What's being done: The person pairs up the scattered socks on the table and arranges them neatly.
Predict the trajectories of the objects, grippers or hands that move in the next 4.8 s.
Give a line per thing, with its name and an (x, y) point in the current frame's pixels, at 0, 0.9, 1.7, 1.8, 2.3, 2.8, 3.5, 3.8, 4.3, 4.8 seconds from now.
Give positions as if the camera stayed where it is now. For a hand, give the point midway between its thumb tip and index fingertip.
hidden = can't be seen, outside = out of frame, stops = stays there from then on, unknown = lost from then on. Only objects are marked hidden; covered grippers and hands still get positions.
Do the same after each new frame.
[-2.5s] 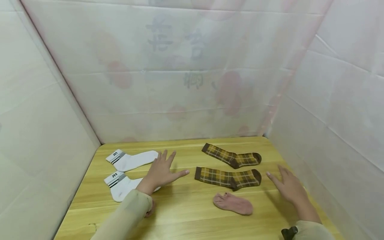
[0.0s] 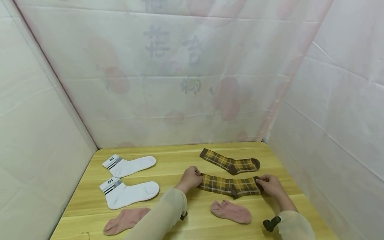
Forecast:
brown and yellow plaid sock: (230, 186) (226, 185) (215, 181) (213, 180) (206, 179) (203, 179) (197, 179) (195, 181) (191, 180) (189, 180)
left hand: (207, 178) (202, 175) (191, 172) (189, 171) (181, 170) (177, 170) (171, 172) (168, 174) (165, 173) (162, 173)
right hand: (265, 181) (262, 177) (251, 172) (249, 172) (242, 169) (239, 169) (234, 169) (231, 169) (228, 170) (225, 170)

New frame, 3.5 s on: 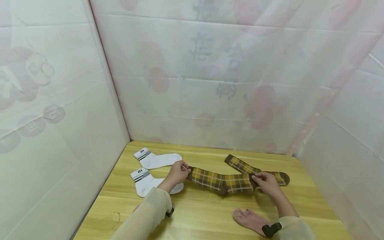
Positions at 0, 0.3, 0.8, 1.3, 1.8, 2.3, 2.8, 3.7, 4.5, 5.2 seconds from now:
brown and yellow plaid sock: (221, 183) (218, 184) (214, 182) (211, 181) (209, 181) (207, 182) (206, 183) stops
left hand: (195, 171) (192, 172) (189, 172) (187, 171) (185, 171) (183, 171) (182, 172) (182, 174) stops
right hand: (260, 178) (256, 178) (253, 178) (250, 178) (248, 178) (246, 179) (245, 181) (243, 186) stops

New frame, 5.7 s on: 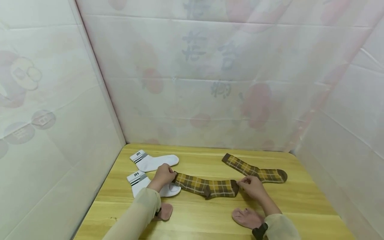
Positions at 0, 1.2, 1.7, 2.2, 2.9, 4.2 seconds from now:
left hand: (180, 175) (191, 170) (209, 169) (225, 168) (232, 165) (231, 161)
right hand: (246, 185) (287, 183) (297, 186) (305, 184) (307, 183) (294, 178)

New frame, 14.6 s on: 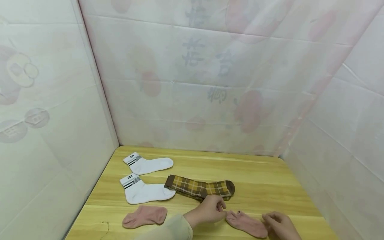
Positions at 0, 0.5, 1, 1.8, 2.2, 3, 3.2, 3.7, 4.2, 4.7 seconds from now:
pink ankle sock: (247, 224) (247, 224) (247, 224) (245, 226) (243, 226) (238, 222) (236, 221) (230, 218) (225, 216) (220, 218)
left hand: (233, 214) (236, 220) (233, 223) (235, 222) (234, 224) (227, 217) (226, 215) (220, 213) (215, 212) (209, 215)
right hand: (269, 219) (275, 225) unknown

